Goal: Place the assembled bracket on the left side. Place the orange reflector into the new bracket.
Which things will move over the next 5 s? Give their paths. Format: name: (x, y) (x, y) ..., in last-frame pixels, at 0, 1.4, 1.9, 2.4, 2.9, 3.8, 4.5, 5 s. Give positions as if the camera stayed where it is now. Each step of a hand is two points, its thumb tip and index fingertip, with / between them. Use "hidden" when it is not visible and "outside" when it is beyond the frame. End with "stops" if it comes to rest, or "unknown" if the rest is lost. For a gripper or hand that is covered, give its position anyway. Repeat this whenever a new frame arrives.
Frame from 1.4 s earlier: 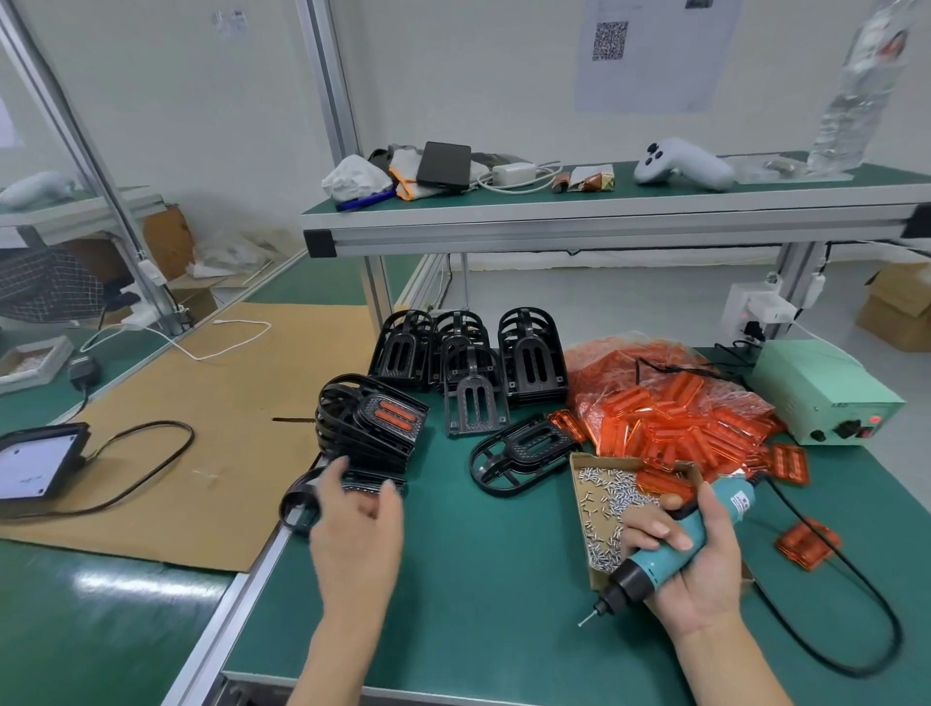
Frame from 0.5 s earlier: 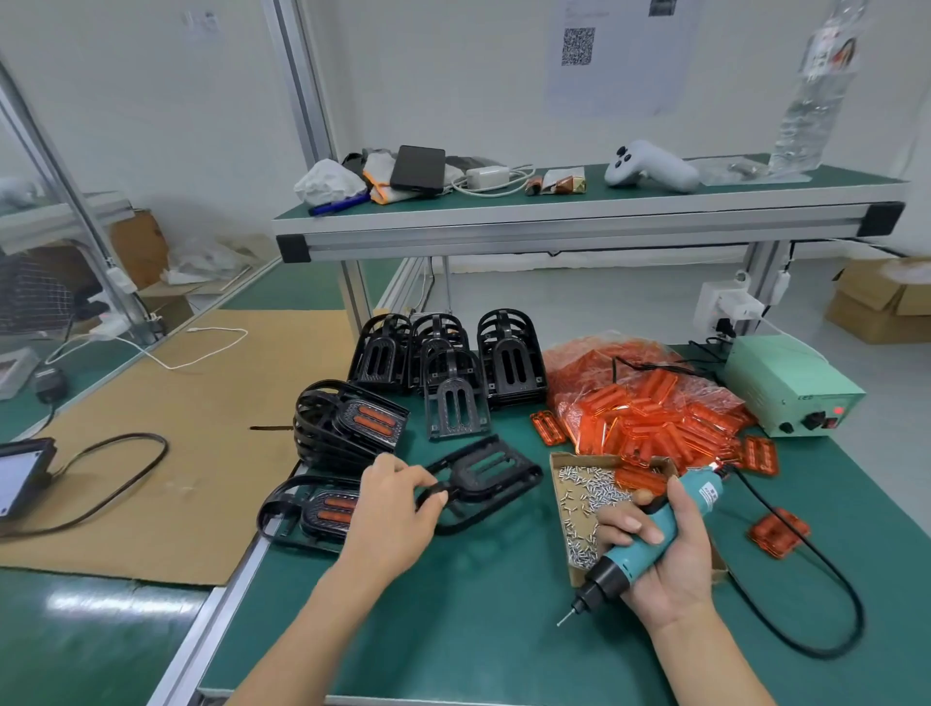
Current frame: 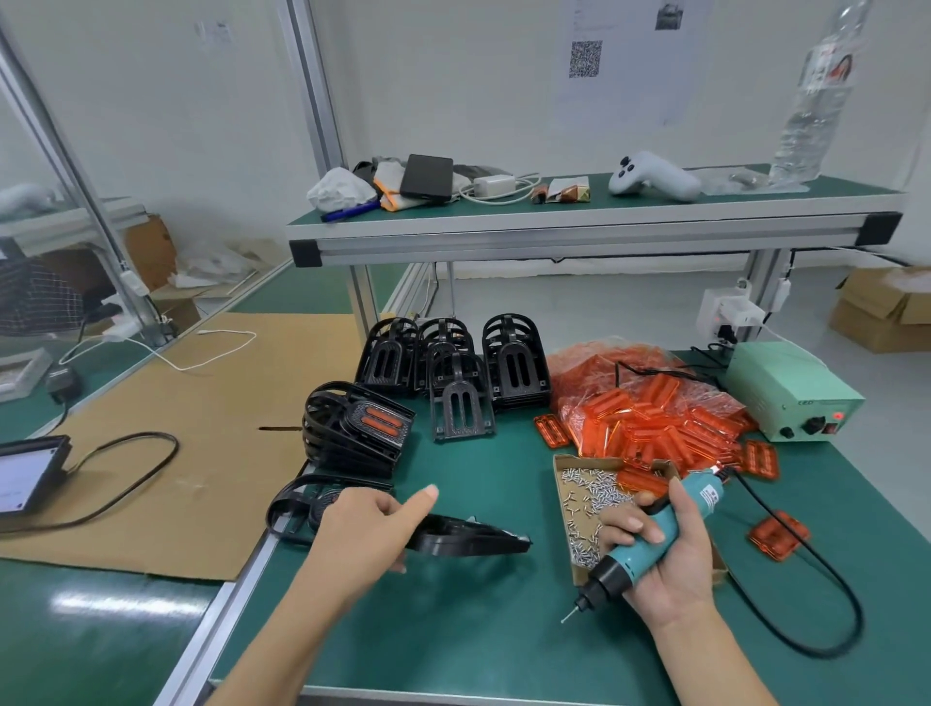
black plastic pedal bracket: (454, 537) (501, 563) (513, 577) (513, 580) (514, 578) (518, 572) stops
left hand: (435, 489)/(398, 541) (470, 465)/(467, 505) (495, 514)/(490, 498) (520, 662)/(498, 558) (514, 651)/(503, 576) (515, 656)/(507, 562) (601, 445)/(588, 432) (586, 434)/(580, 427)
right hand: (666, 478)/(647, 502) (663, 478)/(645, 502) (658, 478)/(638, 497) (653, 475)/(634, 496) (645, 476)/(628, 498) (639, 476)/(622, 497) (652, 477)/(636, 503) (647, 476)/(630, 502)

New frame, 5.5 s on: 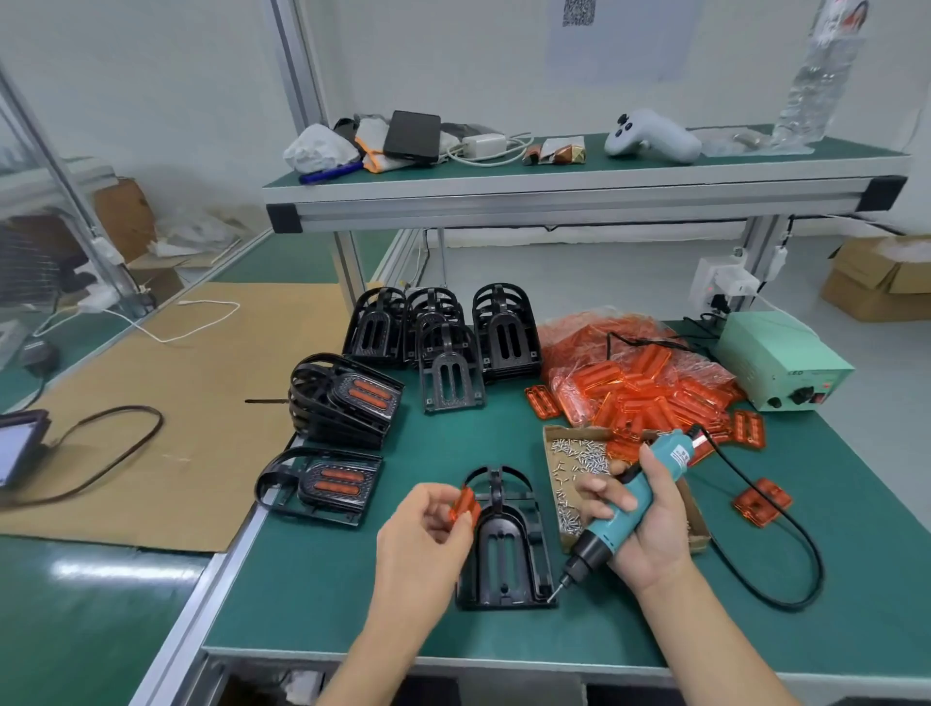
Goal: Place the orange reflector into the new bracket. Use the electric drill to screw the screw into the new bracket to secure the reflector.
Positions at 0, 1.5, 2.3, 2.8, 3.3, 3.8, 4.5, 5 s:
teal electric screwdriver: (628, 507) (629, 508) (627, 509) (628, 509) (631, 511) (630, 510) (619, 488) (594, 476)
orange reflector: (464, 507) (499, 558) (499, 561) stops
left hand: (469, 518)/(468, 507) (508, 594)/(512, 589) (512, 586)/(506, 544) (562, 479)/(563, 484) (565, 490)/(561, 470) (555, 483)/(549, 487) (490, 561)/(499, 561) (473, 537)/(486, 551)
right hand: (634, 447)/(615, 471) (633, 448)/(615, 472) (635, 451)/(615, 473) (632, 445)/(615, 473) (636, 448)/(616, 473) (636, 448)/(617, 473) (640, 426)/(616, 450) (612, 416)/(590, 445)

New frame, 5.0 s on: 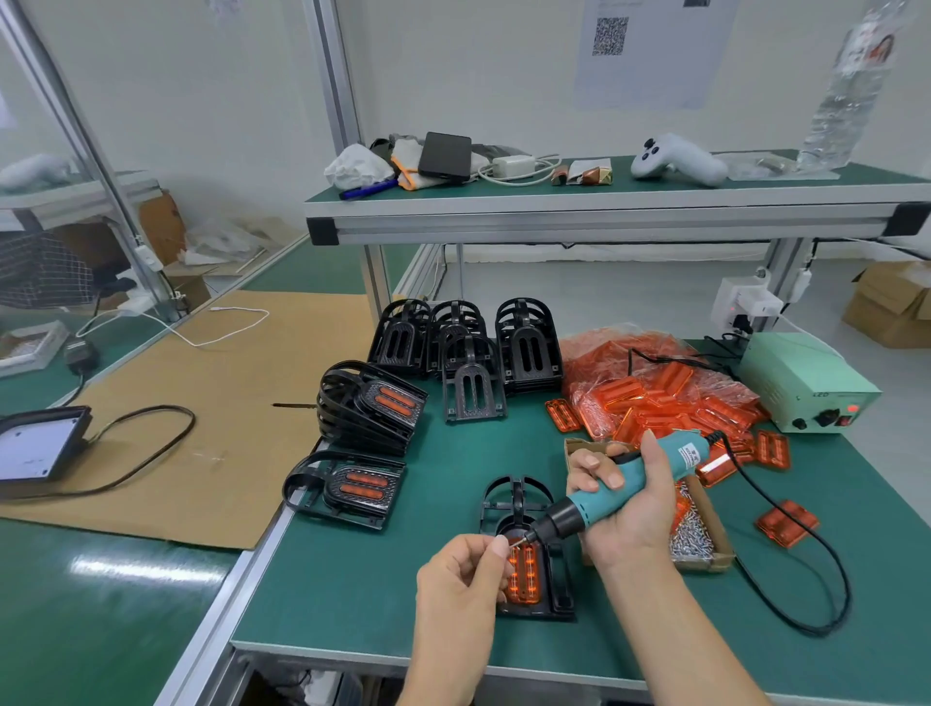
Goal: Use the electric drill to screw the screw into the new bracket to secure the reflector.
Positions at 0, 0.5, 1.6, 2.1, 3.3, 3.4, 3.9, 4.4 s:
teal electric screwdriver: (618, 488) (620, 455) (546, 439) (531, 439) (571, 424) (604, 437) (648, 513) (653, 517)
black plastic pedal bracket: (525, 550) (525, 550) (525, 550) (525, 550) (525, 550) (520, 536) (519, 523) (519, 523)
small silver screw: (509, 546) (512, 525) hidden hidden hidden hidden hidden hidden
left hand: (498, 544)/(511, 558) (503, 522)/(515, 539) (528, 541)/(522, 534) (526, 540)/(516, 526) (521, 563)/(515, 541) (518, 548)/(510, 527) (549, 498)/(550, 502) (591, 497)/(586, 487)
right hand: (637, 429)/(615, 456) (623, 398)/(609, 428) (511, 412)/(520, 447) (493, 419)/(505, 453) (527, 394)/(533, 419) (581, 397)/(575, 419) (659, 454)/(641, 479) (666, 457)/(645, 483)

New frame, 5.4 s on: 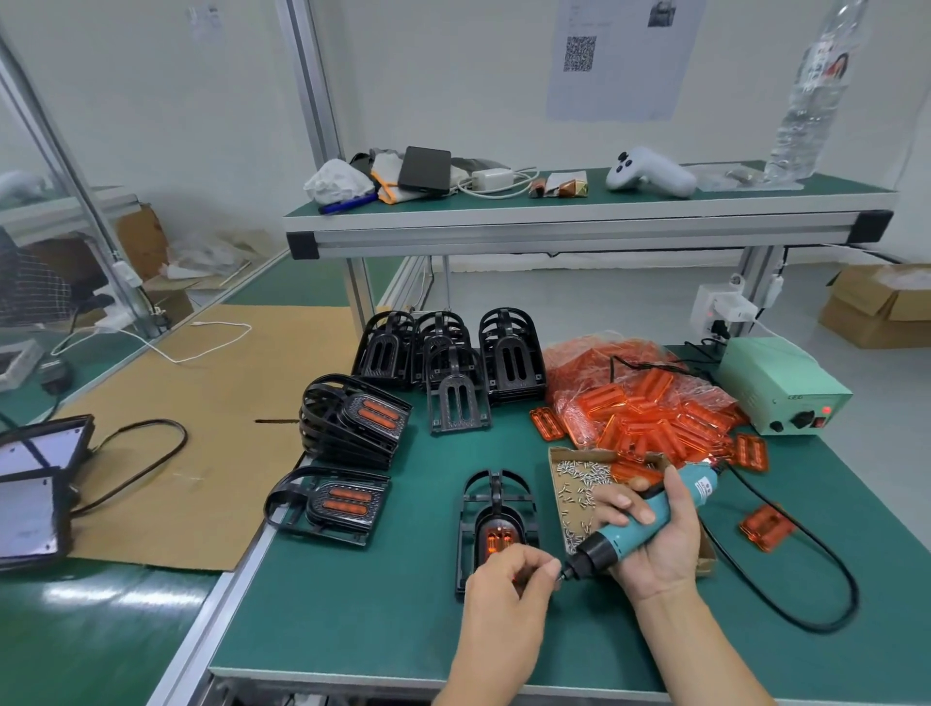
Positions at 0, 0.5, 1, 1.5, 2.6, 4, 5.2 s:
teal electric screwdriver: (640, 524) (644, 523) (643, 521) (586, 474) (509, 474) (538, 468) (639, 519)
left hand: (555, 564)/(561, 573) (544, 569)/(549, 586) (552, 587)/(556, 590) (511, 580)/(509, 577) (501, 582)/(498, 577) (503, 588)/(502, 577) (558, 618)/(507, 593)
right hand: (662, 466)/(641, 487) (664, 466)/(642, 488) (662, 464)/(641, 487) (549, 436)/(553, 463) (467, 452)/(489, 498) (501, 447)/(505, 469) (662, 465)/(640, 483)

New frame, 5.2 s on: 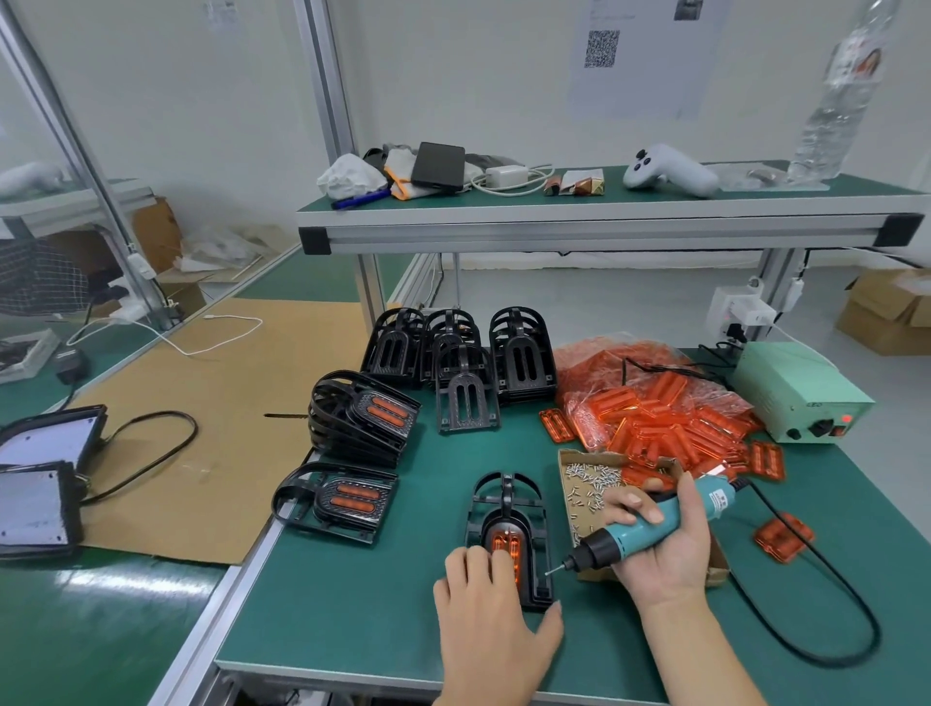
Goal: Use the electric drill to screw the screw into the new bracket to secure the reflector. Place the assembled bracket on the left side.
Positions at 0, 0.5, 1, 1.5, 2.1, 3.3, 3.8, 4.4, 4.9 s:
black plastic pedal bracket: (508, 540) (447, 518) (449, 541) (452, 542) (345, 490) (335, 490) stops
orange reflector: (508, 553) (454, 529) (453, 551) (455, 553) (369, 492) (356, 489) stops
left hand: (565, 624)/(514, 596) (428, 537)/(425, 539) (416, 578)/(408, 616) (411, 561)/(404, 565) (333, 526)/(334, 536) (317, 514)/(315, 526) (340, 474)/(335, 492) (501, 449)/(488, 415) (494, 443)/(487, 419)

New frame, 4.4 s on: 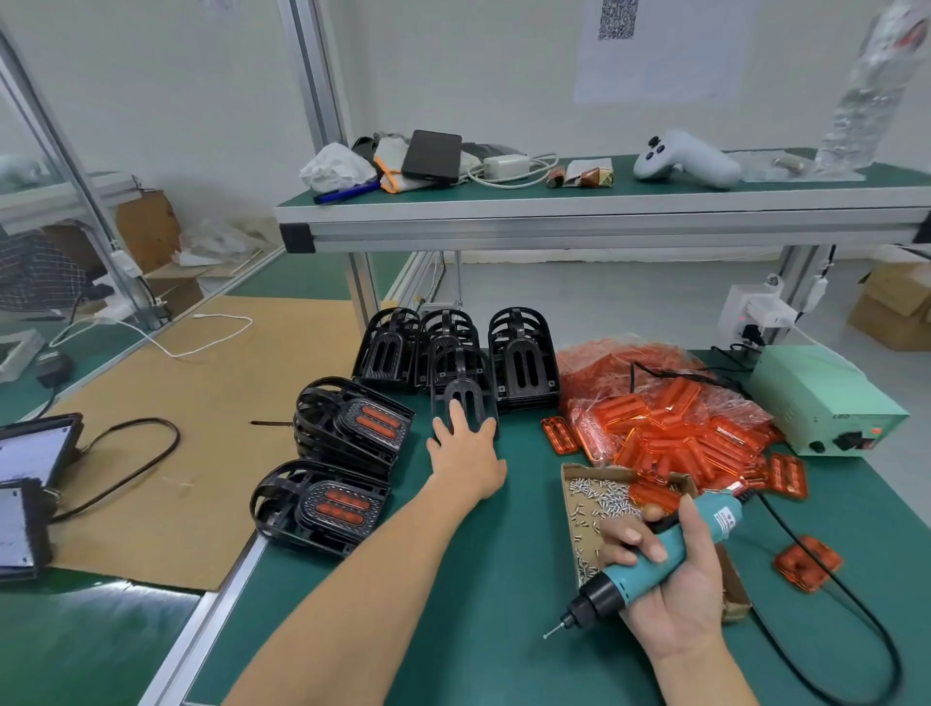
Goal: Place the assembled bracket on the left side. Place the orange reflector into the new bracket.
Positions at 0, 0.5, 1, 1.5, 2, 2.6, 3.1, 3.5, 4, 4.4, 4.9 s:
black plastic pedal bracket: (461, 393) (462, 400) (472, 506) (468, 554) (491, 550) (503, 548) stops
orange reflector: (560, 435) (560, 435) (560, 435) (560, 435) (560, 435) (560, 435) (571, 442) (550, 468) (515, 512) (495, 552) (493, 550)
left hand: (500, 461)/(487, 423) (492, 456)/(484, 429) (487, 575)/(469, 525) (468, 595)/(446, 564) (456, 581)/(455, 595) (493, 499)/(488, 482) (547, 448)/(578, 441) (543, 452)/(555, 449) (483, 541)/(507, 535) (433, 652)/(467, 631) (444, 635)/(475, 619)

